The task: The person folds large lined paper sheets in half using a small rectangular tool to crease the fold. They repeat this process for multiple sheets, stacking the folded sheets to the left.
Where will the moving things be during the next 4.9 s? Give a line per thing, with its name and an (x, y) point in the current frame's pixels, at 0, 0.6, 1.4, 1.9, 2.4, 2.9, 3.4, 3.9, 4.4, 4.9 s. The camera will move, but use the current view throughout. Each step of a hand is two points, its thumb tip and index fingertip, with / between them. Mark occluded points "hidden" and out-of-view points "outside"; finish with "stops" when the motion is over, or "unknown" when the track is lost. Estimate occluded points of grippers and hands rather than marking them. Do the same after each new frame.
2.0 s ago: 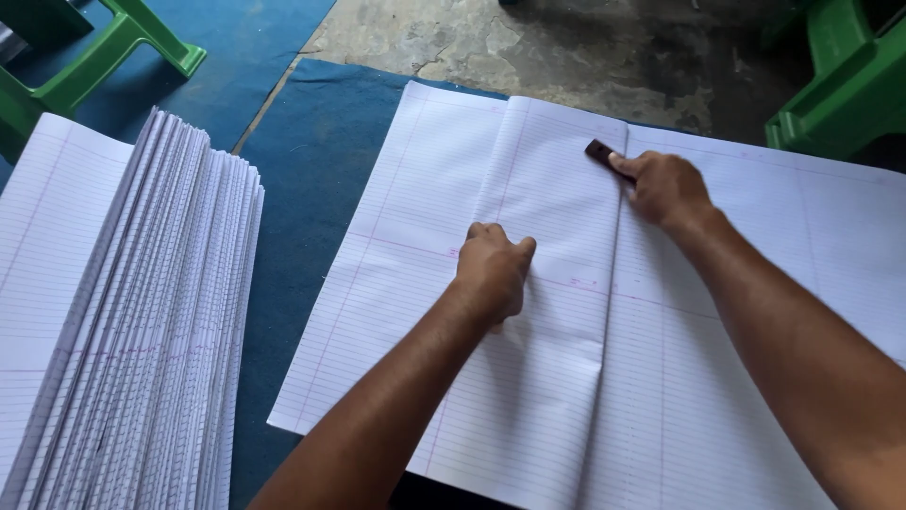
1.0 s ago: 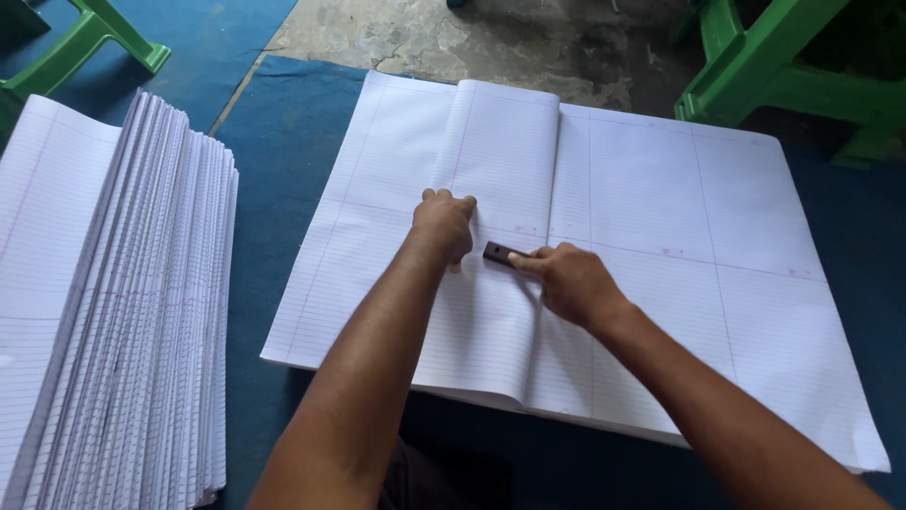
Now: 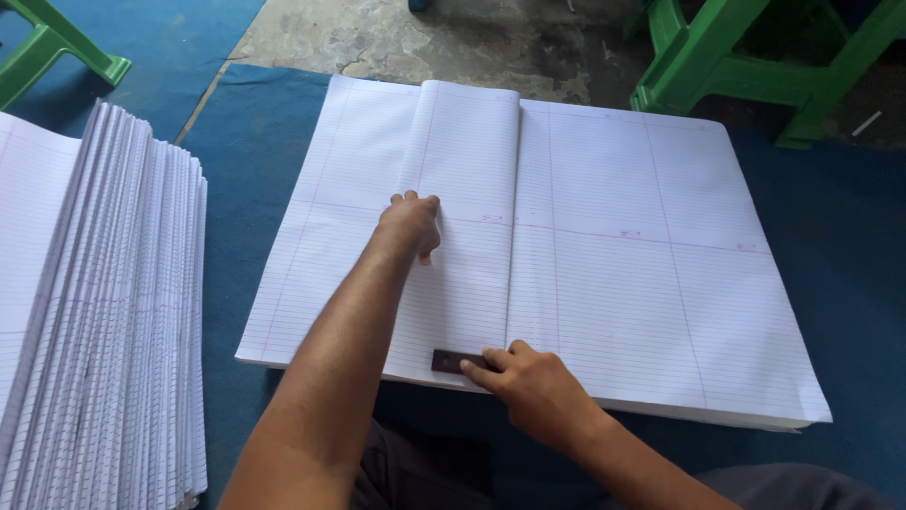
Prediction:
small dark rectangular creasing tool: (463, 364) (483, 342) (795, 302) (785, 335) hidden hidden hidden hidden hidden hidden
bunch of large lined paper sheets: (456, 227) (451, 241) (456, 234) (457, 235) (455, 229) (473, 207) (451, 225) (426, 230) (247, 207) outside
left hand: (425, 256)/(432, 206) (428, 273)/(449, 251) (515, 297)/(483, 254) (512, 281)/(482, 251) (494, 252)/(484, 232) (478, 175)/(472, 155) (411, 204)/(408, 193) (391, 234)/(366, 216) (201, 196)/(172, 164) outside
right hand: (507, 381)/(468, 363) (512, 367)/(486, 345) (797, 311)/(801, 285) (780, 312)/(776, 308) (751, 281)/(764, 279) (578, 226)/(581, 227) (489, 242)/(497, 256) (453, 263)/(471, 243) (289, 250)/(315, 228) outside/(33, 320)

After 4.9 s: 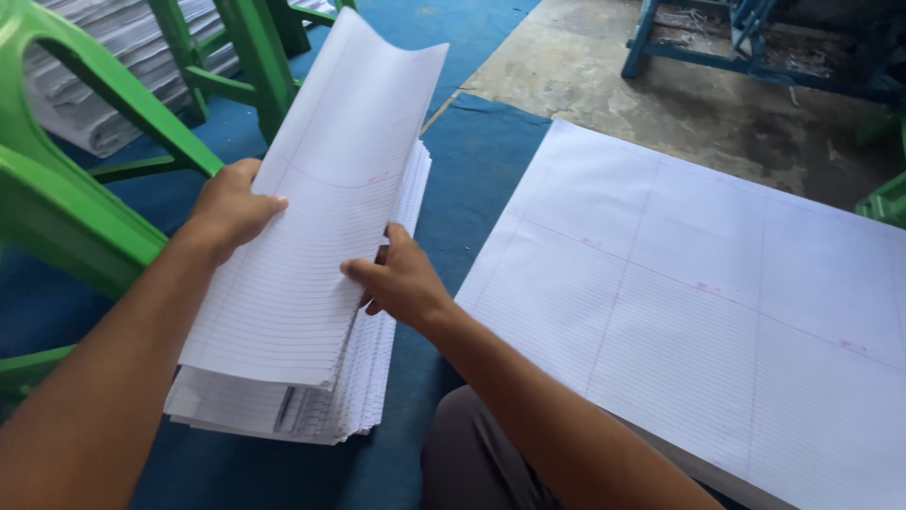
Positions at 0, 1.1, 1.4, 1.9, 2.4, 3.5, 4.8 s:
bunch of large lined paper sheets: (323, 205) (293, 275) (294, 275) (292, 265) (305, 256) hidden hidden
left hand: (285, 201)/(275, 178) (263, 266)/(253, 237) (267, 262)/(249, 226) (360, 199)/(355, 157) (585, 303)/(587, 271) outside outside
right hand: (344, 261)/(369, 236) (293, 327)/(347, 267) (289, 324)/(347, 269) (427, 258)/(457, 226) (628, 323)/(643, 314) outside outside

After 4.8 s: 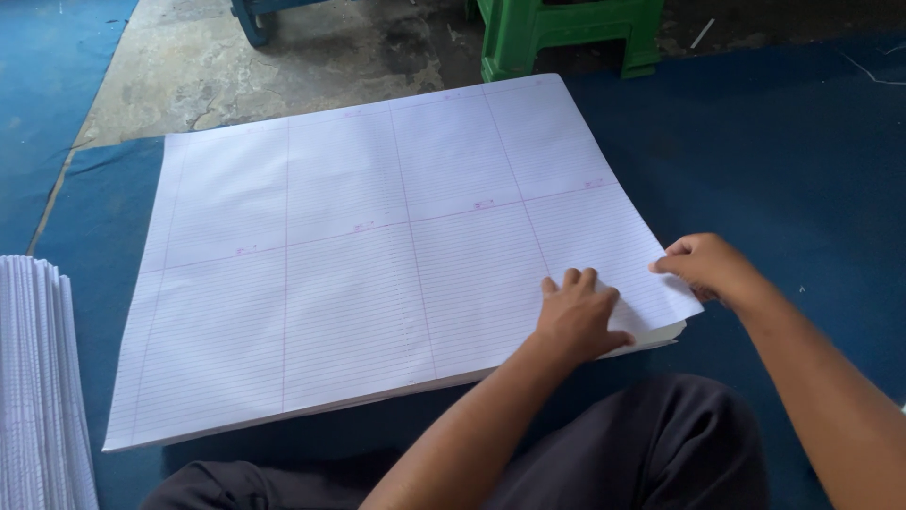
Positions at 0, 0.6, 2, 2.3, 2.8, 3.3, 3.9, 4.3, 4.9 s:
left hand: (626, 348)/(609, 306) (620, 344)/(630, 308) (632, 345)/(620, 303) (665, 316)/(647, 289) (644, 290)/(637, 295) (644, 285)/(638, 291) (612, 249)/(609, 240) (581, 196)/(584, 207) (547, 169)/(552, 182)
right hand: (653, 264)/(664, 261) (648, 278)/(658, 277) (657, 255)/(669, 276) (680, 217)/(665, 258) (683, 236)/(676, 263) (666, 242)/(664, 290) (675, 294)/(683, 320) (640, 284)/(674, 304) (625, 308)/(653, 315)

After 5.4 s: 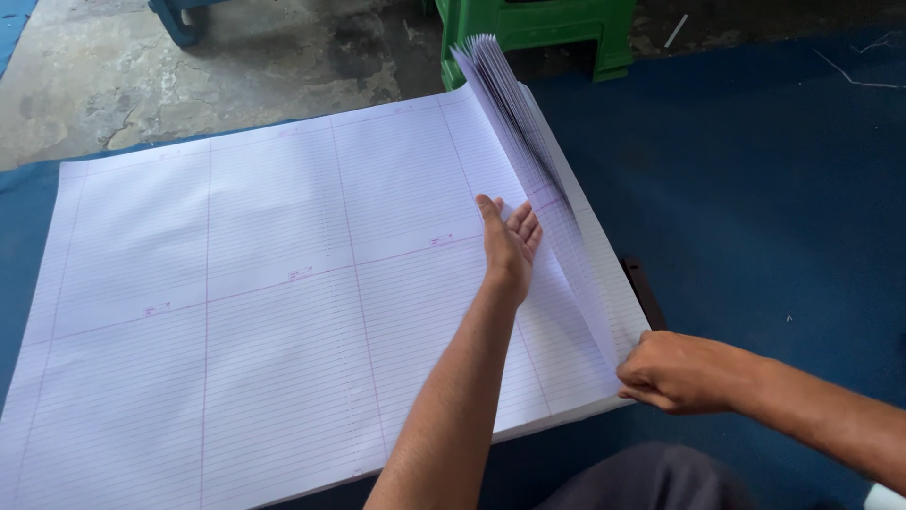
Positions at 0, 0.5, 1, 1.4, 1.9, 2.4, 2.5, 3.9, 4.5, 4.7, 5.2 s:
left hand: (483, 202)/(497, 203) (474, 198)/(491, 198) (503, 183)/(497, 191) (555, 192)/(501, 185) (549, 194)/(503, 184) (544, 202)/(503, 173) (546, 212)/(497, 169) (547, 205)/(540, 193) (543, 199)/(547, 190) (554, 196)/(545, 194) (543, 202)/(547, 214)

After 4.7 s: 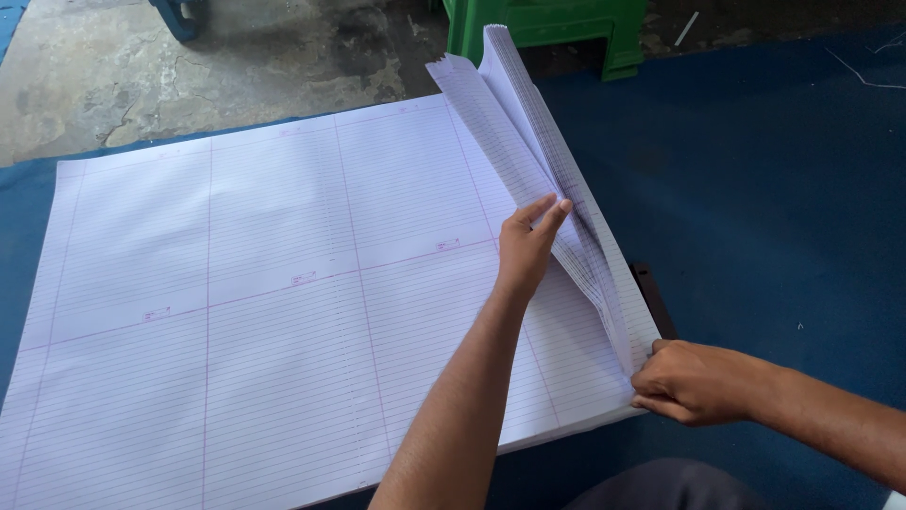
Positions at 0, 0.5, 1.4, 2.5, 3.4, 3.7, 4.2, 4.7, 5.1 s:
bunch of large lined paper sheets: (324, 279) (325, 279) (324, 282) (324, 286) (271, 314) (288, 311) (193, 336) (128, 350) (110, 353)
left hand: (565, 204)/(555, 201) (553, 210)/(557, 221) (548, 209)/(554, 218) (555, 202)/(553, 202) (360, 264)/(360, 263) (260, 308)/(253, 314) (77, 365)/(63, 363) outside outside
right hand: (636, 414)/(664, 416) (638, 416)/(664, 419) (592, 234)/(585, 243) (620, 251)/(625, 261) (337, 304)/(373, 293) (340, 316)/(352, 286) (270, 341)/(315, 268) (215, 363)/(257, 279) (200, 372)/(242, 287)

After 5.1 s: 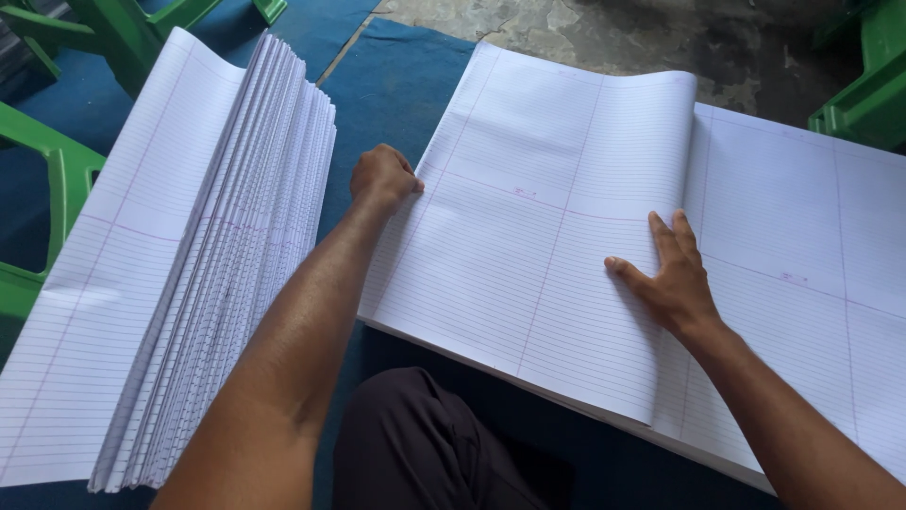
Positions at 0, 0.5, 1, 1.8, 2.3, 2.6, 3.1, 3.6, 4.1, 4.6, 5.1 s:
bunch of large lined paper sheets: (545, 213) (541, 212) (541, 212) (538, 210) (538, 212) (544, 217) (552, 215) (572, 216) (576, 218) (571, 217) (564, 220)
left hand: (422, 184)/(413, 181) (421, 183)/(410, 182) (420, 182)/(411, 182) (410, 177)/(405, 179) (420, 178)/(422, 184) (492, 231)/(444, 207) (525, 215)/(544, 196) (591, 258)/(561, 204) (591, 254)/(617, 203) (586, 248)/(615, 197) (576, 238)/(605, 195)
right hand: (607, 264)/(658, 219) (610, 257)/(659, 216) (648, 239)/(679, 211) (633, 251)/(666, 212) (629, 257)/(638, 224) (633, 260)/(638, 225) (721, 249)/(748, 227) outside outside outside outside

